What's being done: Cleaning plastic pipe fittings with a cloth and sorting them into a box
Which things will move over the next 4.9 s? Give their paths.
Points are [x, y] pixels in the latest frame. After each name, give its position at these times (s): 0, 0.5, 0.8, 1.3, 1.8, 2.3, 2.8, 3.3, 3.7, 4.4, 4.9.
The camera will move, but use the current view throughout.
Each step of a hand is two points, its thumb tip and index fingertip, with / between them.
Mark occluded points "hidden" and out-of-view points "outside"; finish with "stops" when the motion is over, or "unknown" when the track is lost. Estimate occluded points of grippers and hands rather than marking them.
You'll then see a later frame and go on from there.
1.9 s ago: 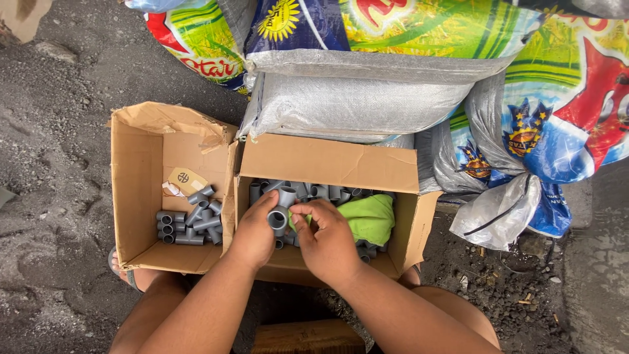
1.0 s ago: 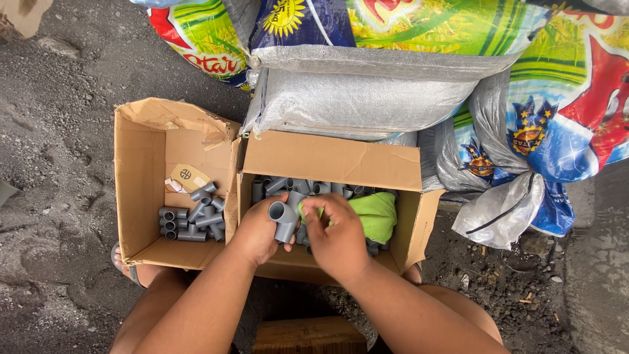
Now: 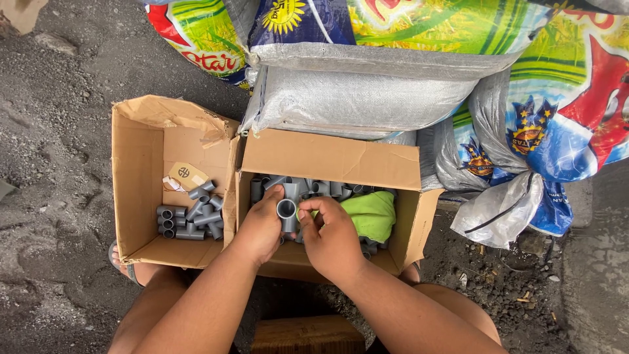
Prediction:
gray plastic tee pipe fitting: [289, 207] [299, 215] [300, 203] [295, 200] [296, 201] [297, 206] [292, 201] [301, 196] [298, 195] [294, 194] [294, 202]
small green wiping cloth: [306, 213] [307, 209] [314, 209] [312, 199] [315, 207] [318, 225] [312, 224] [321, 204] [317, 201] [312, 210] [309, 210]
left hand: [283, 188]/[292, 187] [293, 197]/[305, 194] [292, 198]/[304, 192] [296, 199]/[306, 187] [300, 201]/[304, 188] [299, 217]/[308, 193] [296, 206]/[290, 180] [313, 206]/[301, 182] [305, 204]/[289, 174] [297, 201]/[285, 174] [300, 211]/[287, 180]
right hand: [305, 211]/[303, 206] [309, 204]/[306, 201] [310, 205]/[307, 199] [306, 217]/[301, 220] [307, 221]/[303, 220] [305, 229]/[303, 220] [308, 218]/[305, 210] [317, 202]/[320, 193] [313, 193]/[311, 188] [315, 191]/[312, 183] [313, 206]/[305, 195]

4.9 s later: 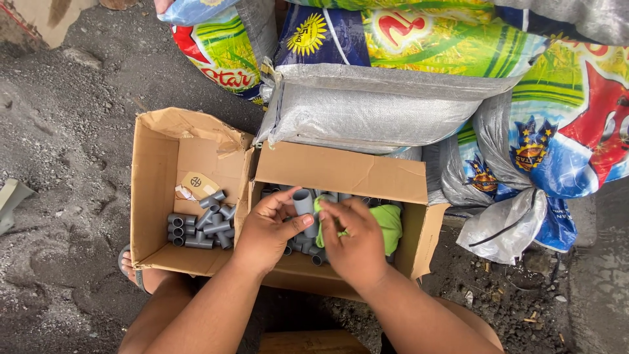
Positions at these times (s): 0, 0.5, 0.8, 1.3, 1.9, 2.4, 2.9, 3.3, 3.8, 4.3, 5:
gray plastic tee pipe fitting: [307, 211] [294, 217] [293, 216] [295, 219] [296, 215] [294, 228] [295, 226] [295, 228] [301, 220] [299, 219] [295, 219]
small green wiping cloth: [322, 218] [302, 230] [311, 218] [296, 224] [297, 237] [306, 230] [308, 226] [304, 229] [317, 224] [313, 221] [311, 217]
left hand: [312, 220]/[300, 190] [294, 202]/[302, 196] [290, 203]/[300, 194] [286, 216]/[305, 200] [283, 215]/[299, 197] [281, 197]/[302, 205] [281, 198]/[305, 205] [288, 199]/[304, 204] [315, 232]/[312, 196] [308, 226]/[309, 200] [299, 226]/[298, 213]
right hand: [326, 214]/[319, 204] [302, 231]/[296, 221] [309, 219]/[307, 210] [299, 230]/[296, 221] [296, 230]/[288, 215] [306, 218]/[300, 201] [308, 217]/[301, 202] [305, 222]/[298, 205] [319, 209]/[312, 195] [313, 219]/[306, 207] [309, 219]/[304, 205]

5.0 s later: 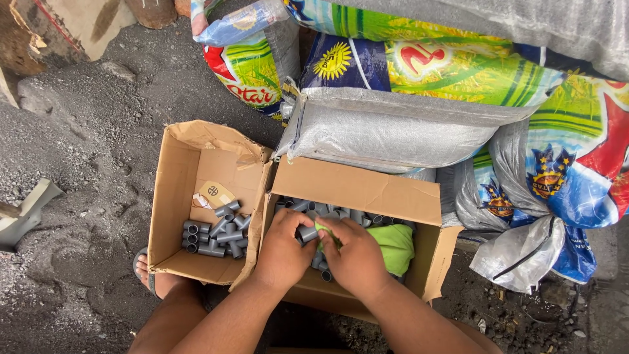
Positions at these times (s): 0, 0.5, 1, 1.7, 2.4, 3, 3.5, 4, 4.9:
gray plastic tee pipe fitting: [308, 232] [309, 224] [314, 222] [316, 225] [308, 222] [306, 214] [316, 223] [315, 225] [300, 225]
small green wiping cloth: [323, 231] [326, 233] [326, 234] [326, 247] [321, 244] [324, 236] [330, 232] [335, 237] [314, 237]
left hand: [311, 239]/[311, 226] [307, 239]/[305, 227] [299, 241]/[307, 233] [297, 244]/[309, 238] [300, 233]/[302, 203] [309, 220]/[310, 202] [318, 226]/[323, 207] [314, 225]/[324, 212] [290, 213]/[292, 243]
right hand: [322, 233]/[318, 218] [328, 225]/[324, 210] [331, 226]/[328, 210] [330, 226]/[325, 224] [317, 234]/[319, 226] [328, 226]/[326, 213] [335, 222]/[330, 204] [330, 232]/[325, 217] [305, 242]/[296, 234]

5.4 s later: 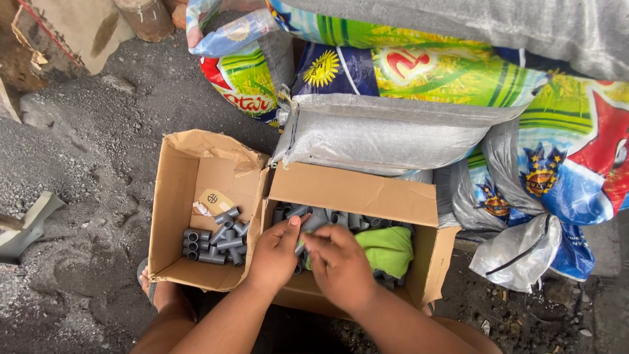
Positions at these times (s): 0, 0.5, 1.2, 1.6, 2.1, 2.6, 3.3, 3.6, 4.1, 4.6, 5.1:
gray plastic tee pipe fitting: [311, 228] [312, 219] [309, 224] [311, 220] [321, 223] [319, 221] [322, 224] [316, 235] [319, 231] [327, 228] [340, 238]
small green wiping cloth: [310, 260] [323, 235] [311, 250] [317, 243] [334, 241] [331, 239] [334, 242] [325, 250] [329, 248] [331, 252] [326, 250]
left hand: [296, 218]/[309, 217] [304, 227]/[310, 202] [305, 243]/[303, 214] [309, 243]/[303, 218] [317, 243]/[313, 223] [314, 240]/[312, 219] [318, 241]/[319, 221] [316, 244]/[320, 223] [322, 239]/[317, 218] [330, 237]/[327, 223] [313, 229]/[312, 223]
right hand: [310, 247]/[302, 236] [323, 224]/[323, 206] [318, 239]/[308, 230] [323, 227]/[321, 218] [345, 218]/[344, 213] [332, 223]/[329, 217] [339, 220]/[338, 211] [330, 232]/[327, 222] [335, 226]/[331, 221] [331, 226]/[330, 213] [330, 220]/[322, 217]

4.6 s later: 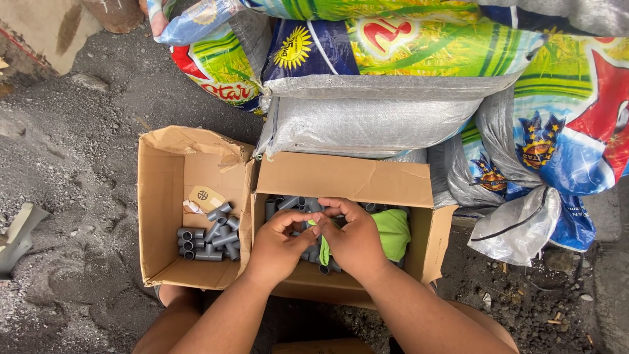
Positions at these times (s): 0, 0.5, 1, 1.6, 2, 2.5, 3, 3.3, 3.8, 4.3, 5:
gray plastic tee pipe fitting: [316, 219] [332, 227] [327, 206] [316, 208] [312, 212] [316, 208] [307, 217] [314, 209] [307, 213] [313, 204] [303, 213]
small green wiping cloth: [322, 243] [318, 241] [311, 225] [306, 218] [300, 211] [304, 219] [292, 219] [300, 236] [295, 238] [302, 241] [293, 236]
left hand: [320, 228]/[317, 214] [303, 221]/[301, 215] [297, 216]/[297, 215] [297, 210]/[302, 202] [297, 212]/[300, 201] [300, 218]/[299, 204] [296, 213]/[295, 200] [293, 211]/[300, 203] [297, 213]/[297, 203] [301, 216]/[301, 206] [291, 211]/[294, 202]
right hand: [320, 216]/[318, 203] [320, 210]/[312, 207] [322, 213]/[320, 186] [310, 225]/[319, 187] [302, 232]/[312, 191] [309, 223]/[318, 188] [297, 236]/[305, 195] [306, 226]/[315, 191] [299, 233]/[306, 192] [302, 226]/[322, 181] [302, 241]/[307, 193]

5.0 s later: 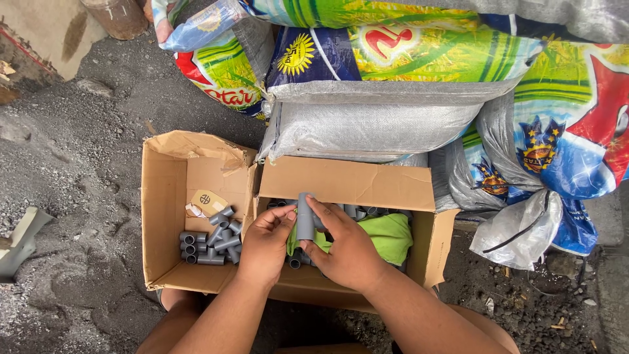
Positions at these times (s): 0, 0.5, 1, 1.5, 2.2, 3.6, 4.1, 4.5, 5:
gray plastic tee pipe fitting: [306, 216] [309, 220] [312, 224] [317, 225] [317, 239] [324, 235] [327, 225] [316, 229] [301, 213]
small green wiping cloth: [295, 239] [297, 238] [296, 232] [300, 233] [302, 234] [315, 254] [319, 249] [324, 248] [311, 247]
left hand: [293, 214]/[297, 205] [296, 216]/[299, 206] [292, 214]/[292, 204] [298, 217]/[297, 210] [304, 223]/[306, 218] [312, 234]/[315, 227] [316, 234]/[318, 227] [319, 237]/[318, 219] [307, 227]/[294, 201]
right hand: [304, 245]/[309, 197] [319, 244]/[311, 197] [304, 242]/[308, 202] [308, 236]/[318, 200] [314, 255]/[316, 224] [339, 245]/[322, 229] [328, 233]/[325, 218] [331, 238]/[320, 222] [316, 230]/[313, 215]

